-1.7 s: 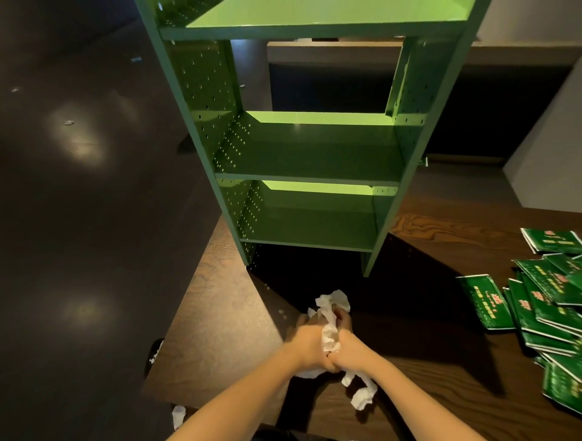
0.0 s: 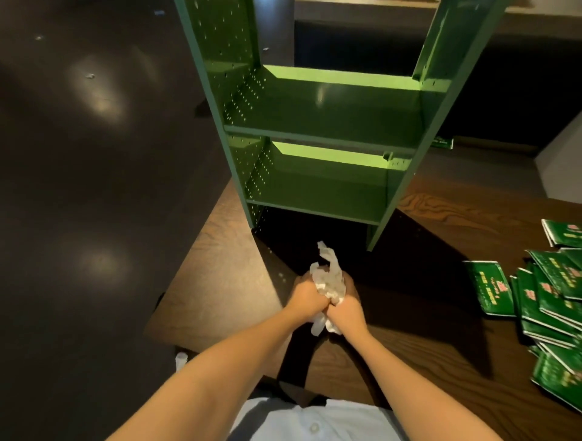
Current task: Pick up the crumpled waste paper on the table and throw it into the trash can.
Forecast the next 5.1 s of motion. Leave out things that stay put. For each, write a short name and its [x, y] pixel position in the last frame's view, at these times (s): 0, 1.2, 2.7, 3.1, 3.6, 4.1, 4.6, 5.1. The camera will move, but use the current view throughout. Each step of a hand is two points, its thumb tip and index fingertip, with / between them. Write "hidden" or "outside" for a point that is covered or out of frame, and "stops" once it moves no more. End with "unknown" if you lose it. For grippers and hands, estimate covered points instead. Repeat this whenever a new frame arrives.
crumpled white waste paper: [328, 286] [217, 260] [170, 294] [179, 303] [173, 306] [173, 306] hidden hidden
left hand: [327, 292]/[325, 282] [220, 257]/[220, 247] [170, 295]/[172, 288] [179, 322]/[179, 300] [149, 308]/[152, 303] [103, 260]/[109, 257] [256, 240]/[256, 227] [465, 313]/[463, 308]
right hand: [327, 298]/[327, 300] [223, 235]/[220, 245] [176, 296]/[173, 289] [179, 320]/[184, 304] [153, 301]/[157, 296] [105, 254]/[104, 266] [266, 236]/[265, 238] [504, 325]/[489, 326]

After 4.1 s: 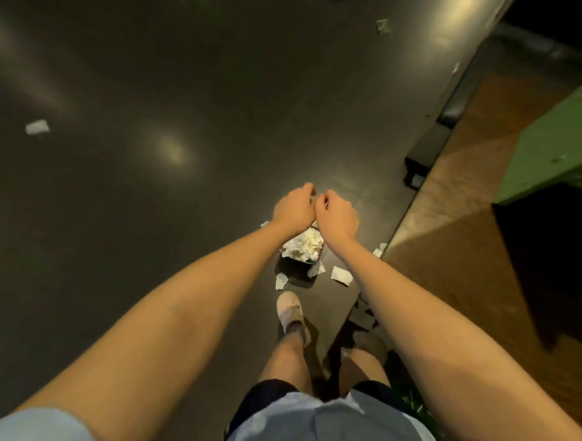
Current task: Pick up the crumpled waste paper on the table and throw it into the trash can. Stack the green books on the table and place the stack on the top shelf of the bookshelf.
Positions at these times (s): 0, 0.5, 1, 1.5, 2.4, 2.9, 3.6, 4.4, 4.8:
left hand: [313, 198]/[313, 193] outside outside outside outside outside outside outside outside
right hand: [325, 195]/[322, 208] outside outside outside outside outside outside outside outside

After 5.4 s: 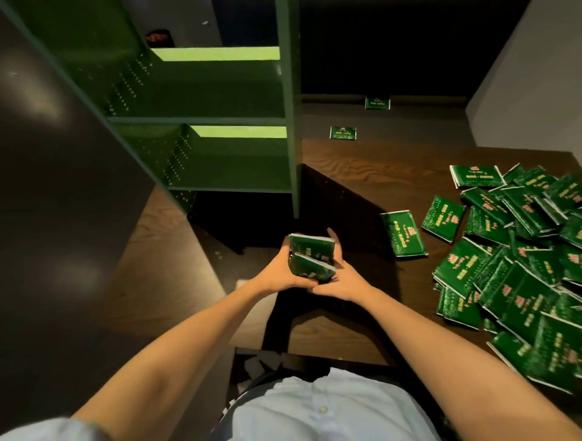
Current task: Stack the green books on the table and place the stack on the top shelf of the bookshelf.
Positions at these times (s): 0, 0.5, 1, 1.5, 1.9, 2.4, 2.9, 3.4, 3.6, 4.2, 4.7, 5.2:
stack of green booklets: [311, 257] [310, 255] [299, 260] [308, 273] [310, 274] [301, 261] [303, 264] [301, 256] [302, 255] [215, 143] outside outside
left hand: [312, 288]/[301, 242] [309, 287]/[296, 245] [302, 288]/[285, 240] [304, 287]/[303, 239] [299, 278]/[301, 246] [306, 295]/[287, 245] [303, 298]/[290, 258] [298, 290]/[302, 259] [298, 289]/[298, 252] [206, 166]/[204, 101] outside outside
right hand: [309, 290]/[327, 227] [300, 292]/[299, 264] [296, 243]/[306, 242] [309, 292]/[307, 239] [311, 281]/[307, 246] [299, 287]/[303, 228] [306, 301]/[306, 251] [300, 289]/[300, 253] [293, 286]/[306, 240] [206, 156]/[206, 105] outside outside

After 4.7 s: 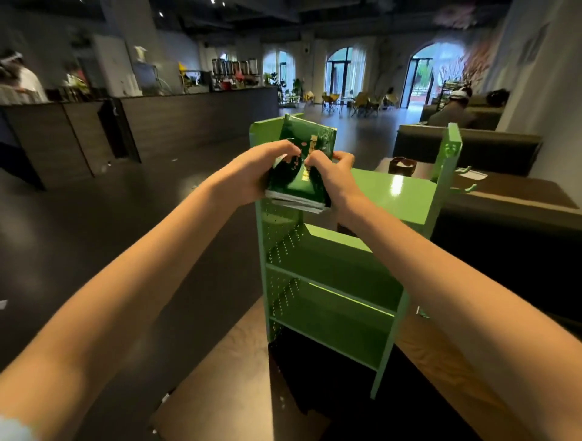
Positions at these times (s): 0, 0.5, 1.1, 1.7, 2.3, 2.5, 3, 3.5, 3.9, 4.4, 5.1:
stack of green booklets: [302, 166] [302, 166] [298, 170] [281, 163] stops
left hand: [299, 154]/[309, 162] [296, 146]/[297, 149] [292, 135]/[289, 151] [347, 148]/[343, 151] outside outside outside outside outside outside outside
right hand: [304, 159]/[323, 158] [310, 147]/[304, 152] [298, 148]/[315, 147] [357, 165]/[344, 160] outside outside outside outside outside outside outside

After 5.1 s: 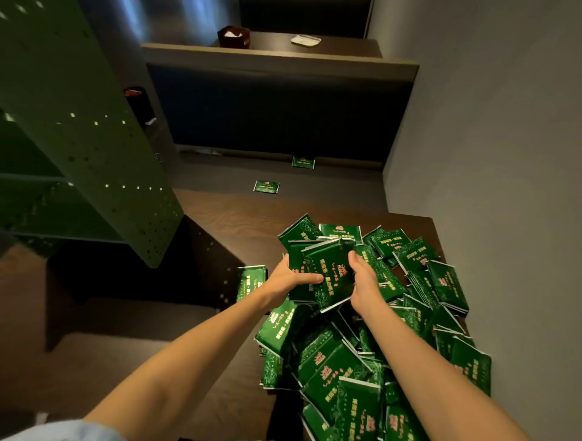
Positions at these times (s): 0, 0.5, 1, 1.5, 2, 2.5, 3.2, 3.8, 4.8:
stack of green booklets: [321, 269] [231, 279] [178, 301] [177, 302] [190, 297] [197, 280] [181, 295] [173, 302] [162, 301]
left hand: [323, 284]/[315, 260] [234, 295]/[232, 269] [170, 320]/[172, 286] [167, 303]/[171, 288] [168, 267]/[188, 277] [171, 270]/[189, 273] [170, 305]/[184, 294] [159, 305]/[165, 294] [151, 332]/[162, 292]
right hand: [347, 252]/[347, 252] [248, 257]/[243, 252] [182, 249]/[186, 244] [199, 285]/[195, 282] [193, 271]/[198, 277] [218, 261]/[210, 268] [190, 273]/[207, 263] [165, 302]/[180, 288] [134, 342]/[175, 298]

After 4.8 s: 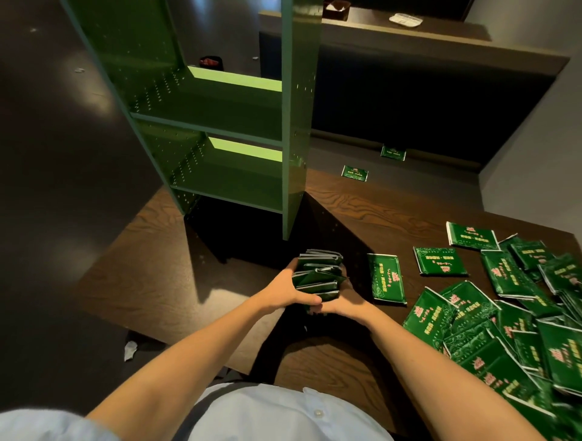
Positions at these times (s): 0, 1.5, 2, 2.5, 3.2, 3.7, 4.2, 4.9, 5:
stack of green booklets: [318, 275] [323, 274] [315, 283] [313, 261] [301, 271] [303, 276] [267, 228] outside outside
left hand: [320, 305]/[311, 266] [313, 282]/[320, 246] [302, 299]/[314, 258] [319, 279]/[304, 242] [291, 303]/[295, 274] [296, 307]/[295, 274] [261, 252]/[273, 217] outside outside
right hand: [305, 311]/[318, 274] [328, 264]/[336, 237] [317, 300]/[325, 261] [312, 295]/[344, 250] [297, 303]/[315, 249] [304, 305]/[316, 273] [261, 254]/[271, 222] outside outside

